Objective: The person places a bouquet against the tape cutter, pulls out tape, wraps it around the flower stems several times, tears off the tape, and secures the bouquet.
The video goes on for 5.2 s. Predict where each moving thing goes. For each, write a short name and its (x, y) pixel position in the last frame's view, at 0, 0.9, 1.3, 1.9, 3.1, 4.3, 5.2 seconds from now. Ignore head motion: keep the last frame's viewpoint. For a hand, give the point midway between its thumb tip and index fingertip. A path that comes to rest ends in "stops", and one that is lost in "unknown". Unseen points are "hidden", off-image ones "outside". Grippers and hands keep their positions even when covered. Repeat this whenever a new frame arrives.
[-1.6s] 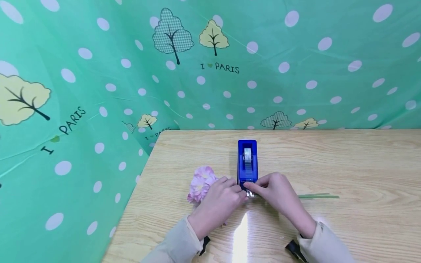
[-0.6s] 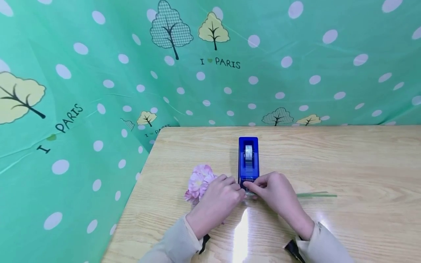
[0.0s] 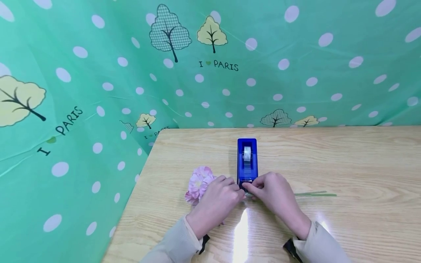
pink flower bouquet with green stems: (241, 194) (241, 194) (241, 193) (242, 193) (246, 192) (240, 166) (247, 171)
left hand: (239, 197) (241, 198) (240, 198) (242, 200) (247, 198) (239, 170) (247, 176)
right hand: (245, 191) (245, 190) (245, 189) (246, 192) (255, 190) (248, 184) (253, 171)

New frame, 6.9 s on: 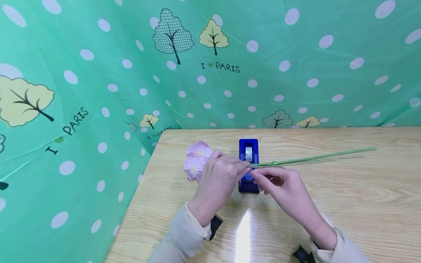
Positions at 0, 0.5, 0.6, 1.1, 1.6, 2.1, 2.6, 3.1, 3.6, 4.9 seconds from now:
right hand: (250, 176) (252, 176) (252, 176) (252, 175) (252, 172) (252, 177) (255, 172) (254, 176) (256, 176) (256, 183)

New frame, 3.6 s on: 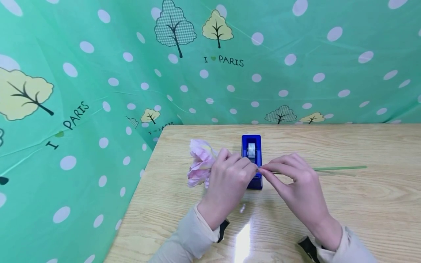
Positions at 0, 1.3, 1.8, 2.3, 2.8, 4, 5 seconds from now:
pink flower bouquet with green stems: (254, 169) (248, 164) (253, 156) (260, 151) (269, 151) (289, 151) (332, 154)
left hand: (253, 168) (247, 161) (258, 158) (263, 171) (271, 182) (299, 191) (339, 196)
right hand: (260, 173) (260, 180) (261, 178) (266, 173) (267, 169) (287, 169) (329, 168)

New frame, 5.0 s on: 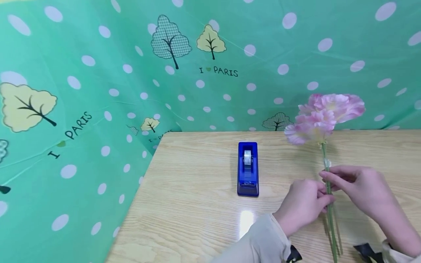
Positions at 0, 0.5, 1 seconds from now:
pink flower bouquet with green stems: (326, 161) (341, 164) hidden
left hand: (333, 203) (350, 206) unknown
right hand: (323, 175) (339, 176) unknown

